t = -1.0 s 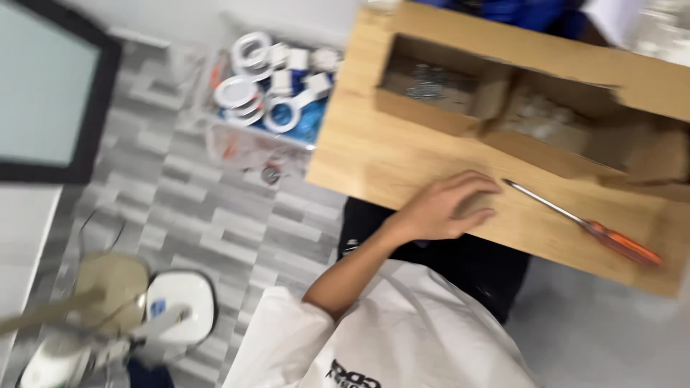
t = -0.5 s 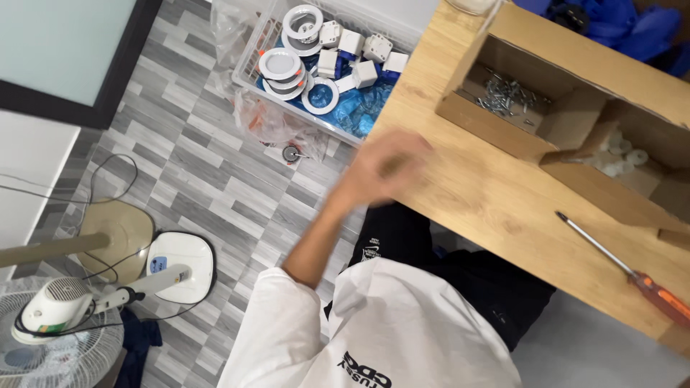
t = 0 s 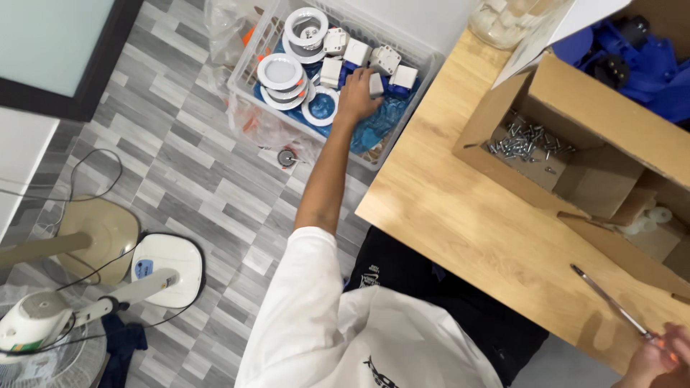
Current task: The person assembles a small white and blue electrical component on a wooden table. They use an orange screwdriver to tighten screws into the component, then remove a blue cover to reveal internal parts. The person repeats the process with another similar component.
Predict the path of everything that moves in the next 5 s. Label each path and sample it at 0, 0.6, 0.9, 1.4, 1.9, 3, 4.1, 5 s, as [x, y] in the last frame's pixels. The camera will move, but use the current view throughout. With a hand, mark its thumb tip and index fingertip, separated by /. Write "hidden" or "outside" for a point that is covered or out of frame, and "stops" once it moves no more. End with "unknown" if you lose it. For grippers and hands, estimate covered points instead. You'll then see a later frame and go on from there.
white and blue electrical component: [373, 84] [355, 81] [420, 159] [545, 302] [542, 290] [554, 296] [559, 300] [551, 296]
small white plastic cap: hidden hidden hidden [574, 314] hidden [594, 314] [601, 318] outside
left hand: [381, 99]/[375, 70] [345, 83]/[342, 81] [419, 182]/[409, 115] [538, 328]/[578, 302] [579, 322]/[602, 318] [590, 323]/[610, 311] [599, 327]/[618, 317] outside
right hand: [655, 342]/[672, 340] [580, 331]/[596, 325] [579, 364]/[592, 359] [534, 330]/[599, 304] [536, 309]/[580, 285] [557, 309]/[595, 291] [555, 310]/[596, 290] [554, 314]/[602, 293]

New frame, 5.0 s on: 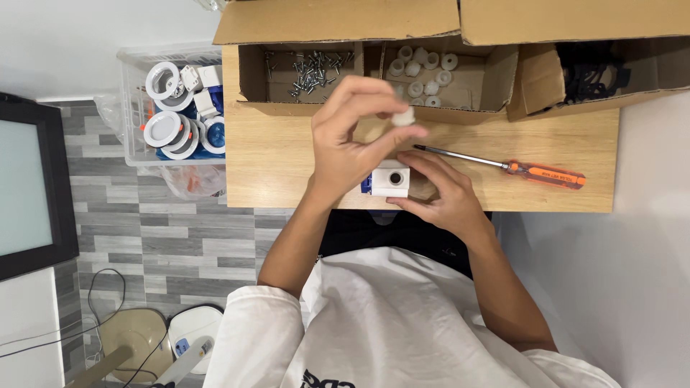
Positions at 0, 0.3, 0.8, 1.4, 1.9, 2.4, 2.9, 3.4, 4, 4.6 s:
white and blue electrical component: [386, 181] [386, 181] [384, 184] [362, 160] [377, 163] stops
orange screwdriver: [505, 166] [505, 166] [505, 166] [512, 169] [504, 196] [494, 195] [490, 200] stops
small white plastic cap: [403, 115] [413, 82] hidden hidden hidden hidden hidden hidden hidden hidden
left hand: [423, 129]/[406, 102] [414, 88]/[424, 65] [406, 193]/[408, 198] [369, 188]/[380, 144] [403, 187]/[384, 151] stops
right hand: [390, 194]/[401, 156] [389, 201]/[400, 157] [481, 188]/[508, 159] [542, 187]/[565, 175] [561, 203]/[568, 196] [547, 199]/[551, 195] [521, 218]/[530, 201] [522, 205]/[518, 197] [527, 197]/[519, 197] [525, 200]/[520, 196]

